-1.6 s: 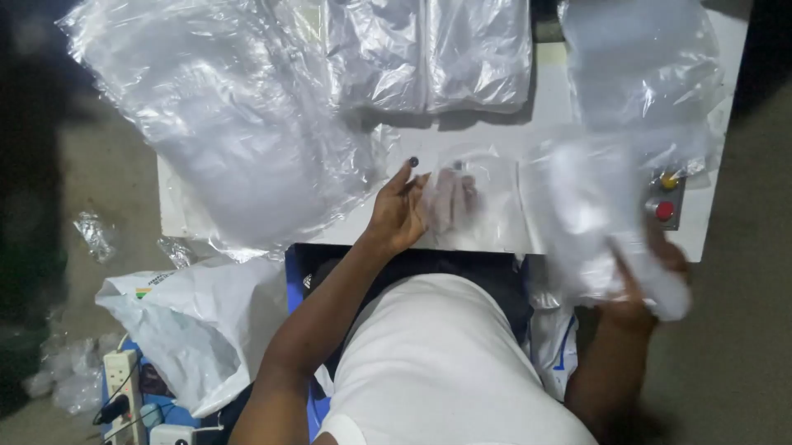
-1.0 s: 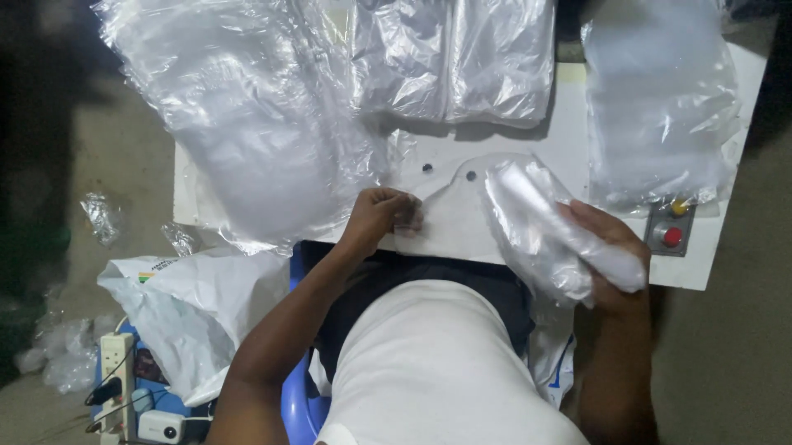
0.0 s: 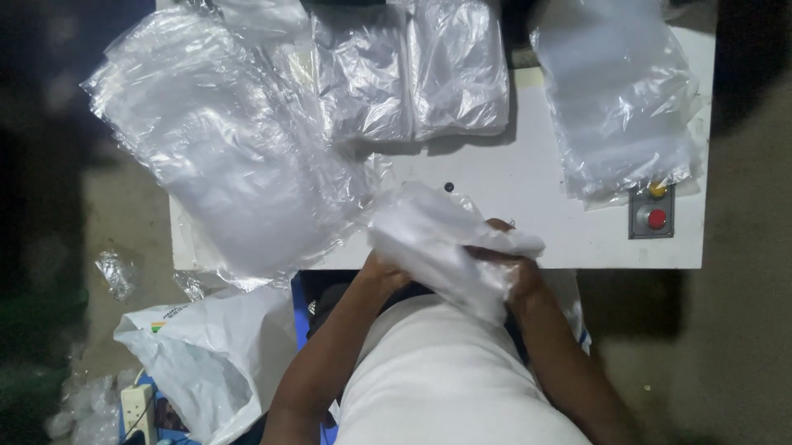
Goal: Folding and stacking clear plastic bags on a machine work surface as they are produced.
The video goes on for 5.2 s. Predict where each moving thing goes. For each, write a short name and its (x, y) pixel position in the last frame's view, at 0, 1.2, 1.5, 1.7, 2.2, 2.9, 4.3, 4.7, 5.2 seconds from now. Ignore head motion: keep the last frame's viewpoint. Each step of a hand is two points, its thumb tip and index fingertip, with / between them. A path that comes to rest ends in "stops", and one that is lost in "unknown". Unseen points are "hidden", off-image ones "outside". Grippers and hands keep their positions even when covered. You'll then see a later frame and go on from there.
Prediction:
bundle of clear plastic bags: (448, 245) (449, 181) (445, 223) (461, 215) (451, 209) (443, 211) (443, 211) (443, 211) hidden
bundle of clear plastic bags: (616, 99) (616, 99) (616, 99) (616, 99) (616, 99) (571, 110) (460, 343) (440, 347) (472, 235)
single clear plastic bag: hidden (459, 189) (453, 223) (471, 215) (460, 210) (450, 213) stops
left hand: (403, 213)/(401, 205) (524, 314)/(527, 304) (433, 209)/(437, 175) (452, 223)/(435, 175) (422, 211)/(414, 175) (389, 232)/(392, 225) (420, 313)/(431, 333) (444, 319)/(464, 308) (427, 255)/(423, 236)
right hand: (461, 255)/(472, 227) (504, 157)/(457, 145) (518, 196)/(497, 191) (587, 174)/(570, 154) (454, 210)/(484, 159) (599, 54)/(639, 44) (469, 338)/(416, 306) (533, 372)/(418, 318) (496, 268)/(489, 230)

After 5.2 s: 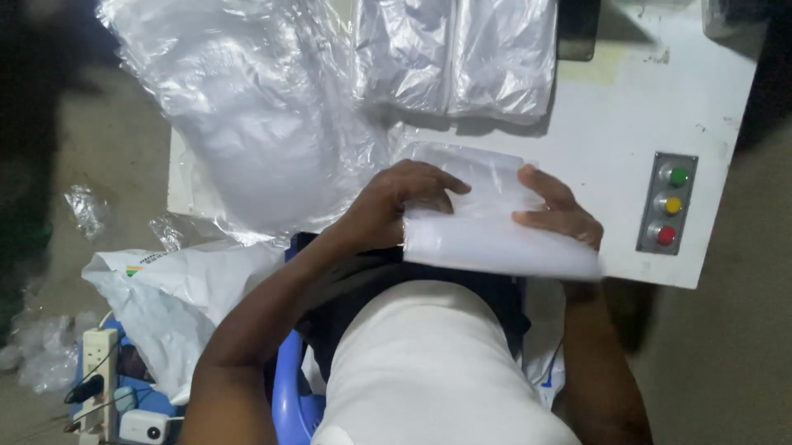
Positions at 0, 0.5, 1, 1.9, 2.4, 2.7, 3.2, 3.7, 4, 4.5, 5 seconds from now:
bundle of clear plastic bags: (493, 222) (472, 199) (468, 215) (475, 223) (649, 225) (524, 220) (466, 236) (515, 214) (514, 188) (486, 182) (521, 197)
single clear plastic bag: hidden hidden hidden hidden (464, 188) (457, 199) (518, 189) (512, 167) (523, 157) (506, 186) (544, 199)
left hand: (450, 234)/(450, 214) (461, 197)/(465, 157) (456, 202)/(426, 151) (269, 161)/(267, 172) (441, 164)/(484, 175) (437, 209)/(424, 180) (438, 204)/(447, 195) (473, 209)/(497, 194) (510, 222)/(511, 209) (575, 328)/(578, 328) (482, 208)/(499, 171)
right hand: (514, 258)/(514, 219) (399, 220)/(396, 173) (515, 208)/(511, 197) (478, 235)/(478, 195) (650, 244)/(675, 236) (520, 262)/(524, 235) (556, 233)/(568, 204) (519, 248)/(521, 205) (528, 218)/(543, 202) (536, 190)/(518, 201) (436, 197)/(445, 153)

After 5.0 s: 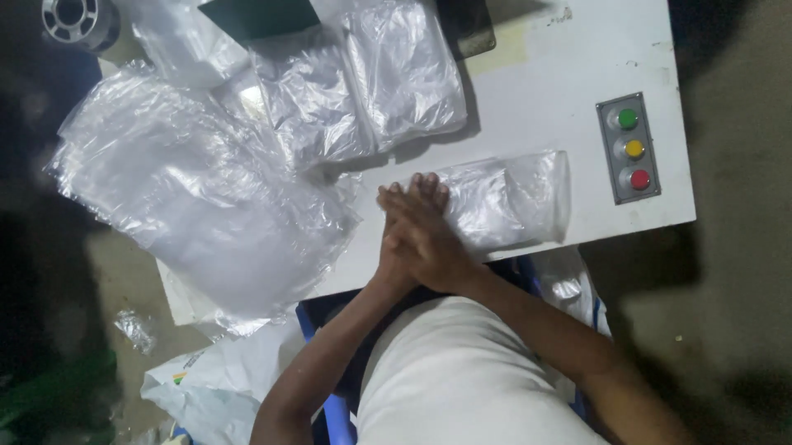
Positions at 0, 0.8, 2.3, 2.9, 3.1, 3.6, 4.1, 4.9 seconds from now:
bundle of clear plastic bags: (470, 208) (452, 241) (377, 208) (401, 194) (413, 213) (338, 129) (306, 105) (302, 102)
single clear plastic bag: (489, 204) (452, 222) (377, 210) (403, 195) (415, 212) (349, 124) (313, 103) (313, 107)
left hand: (442, 228)/(443, 190) (442, 218)/(436, 193) (396, 230)/(393, 225) (451, 217)/(451, 208) (446, 218)/(445, 221) (324, 184)/(275, 146) (309, 114)/(293, 79) (202, 57)/(229, 75)
right hand: (381, 244)/(377, 200) (467, 208)/(471, 176) outside (459, 184)/(471, 199) (449, 208)/(457, 222) (360, 126)/(392, 60) (308, 112)/(293, 76) (538, 92)/(539, 85)

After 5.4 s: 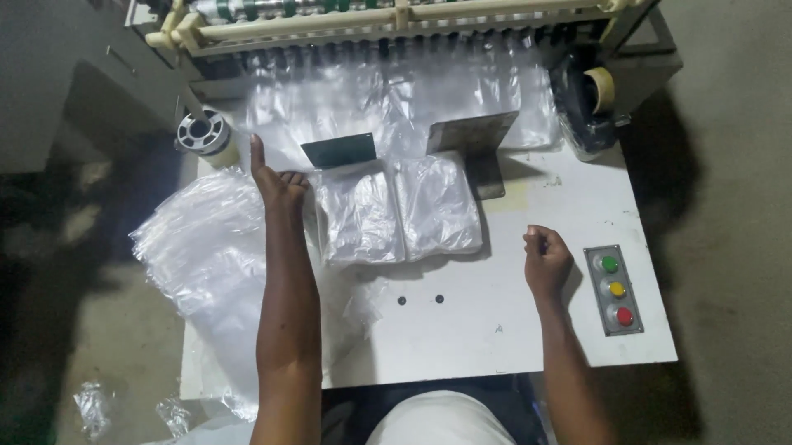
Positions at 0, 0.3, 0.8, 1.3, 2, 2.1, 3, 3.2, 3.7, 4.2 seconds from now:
bundle of clear plastic bags: (319, 111) (319, 111) (317, 117) (220, 117) (427, 313) (441, 255) (439, 309) (443, 314) (449, 330) (465, 329)
bundle of clear plastic bags: (476, 93) (476, 93) (479, 103) (527, 103) (553, 206) stops
left hand: (248, 131)/(284, 156) (249, 130)/(281, 169) (246, 109)/(277, 146) (260, 127)/(253, 127) (405, 250)/(406, 245) (427, 259)/(412, 238) (409, 284)/(401, 261) (426, 318)/(423, 314) (308, 325)/(294, 324) (340, 331)/(343, 332)
right hand: (533, 231)/(532, 229) (558, 179)/(581, 175) (539, 66)/(542, 84) (532, 112)/(561, 110) (461, 262)/(449, 264) (467, 259)/(465, 243) (449, 363)/(439, 318) (456, 336)/(460, 333) (439, 342)/(430, 327) (459, 341)/(457, 325)

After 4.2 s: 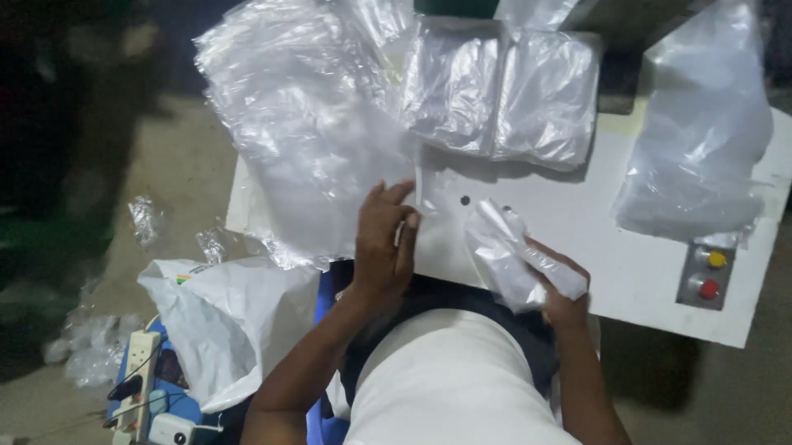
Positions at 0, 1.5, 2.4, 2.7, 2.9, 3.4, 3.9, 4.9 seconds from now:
bundle of clear plastic bags: (517, 257) (521, 259) (539, 238) (527, 222) (508, 242) (510, 229) (509, 233) (509, 207)
bundle of clear plastic bags: (699, 130) (699, 130) (699, 130) (699, 130) (699, 130) (699, 130) (699, 130) (617, 316)
single clear plastic bag: (433, 210) (512, 233) (528, 224) (539, 229) (514, 244) (529, 235) (521, 237) (506, 206)
left hand: (416, 216)/(416, 218) (474, 235)/(497, 207) (566, 323)/(561, 308) (586, 353)/(584, 343) (513, 256)/(530, 227) (491, 220)/(496, 190) (481, 232)/(485, 201) (575, 294)/(582, 270)
right hand: (520, 266)/(524, 250) (524, 289)/(525, 260) (588, 244)/(564, 240) (574, 199)/(562, 188) (544, 208)/(536, 195) (555, 222)/(544, 191) (592, 251)/(575, 225) (648, 334)/(661, 300)

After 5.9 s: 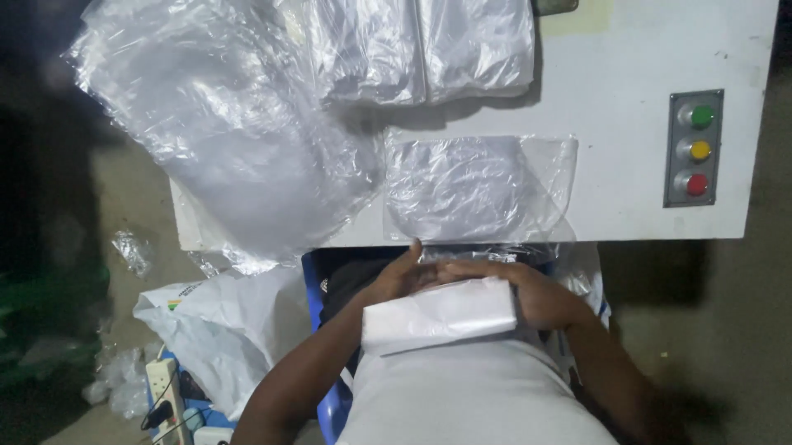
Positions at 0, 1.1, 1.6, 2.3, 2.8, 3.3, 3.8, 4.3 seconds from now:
bundle of clear plastic bags: (439, 311) (462, 184) (476, 189) (511, 186) (622, 140) (530, 199) (468, 226) (524, 192)
single clear plastic bag: hidden hidden hidden hidden (414, 163) (459, 169) (503, 151) (461, 140)
left hand: (425, 233)/(470, 265) (456, 197)/(453, 156) (446, 184)/(410, 138) (286, 171)/(257, 181) (393, 149)/(414, 162) (437, 196)/(410, 164) (438, 192)/(429, 187) (485, 197)/(504, 182)
right hand: (476, 323)/(451, 268) (382, 226)/(375, 179) (536, 155)/(526, 151) (511, 204)/(507, 182) (581, 214)/(552, 182) (537, 224)/(527, 199) (496, 207)/(490, 156) (543, 198)/(546, 167)

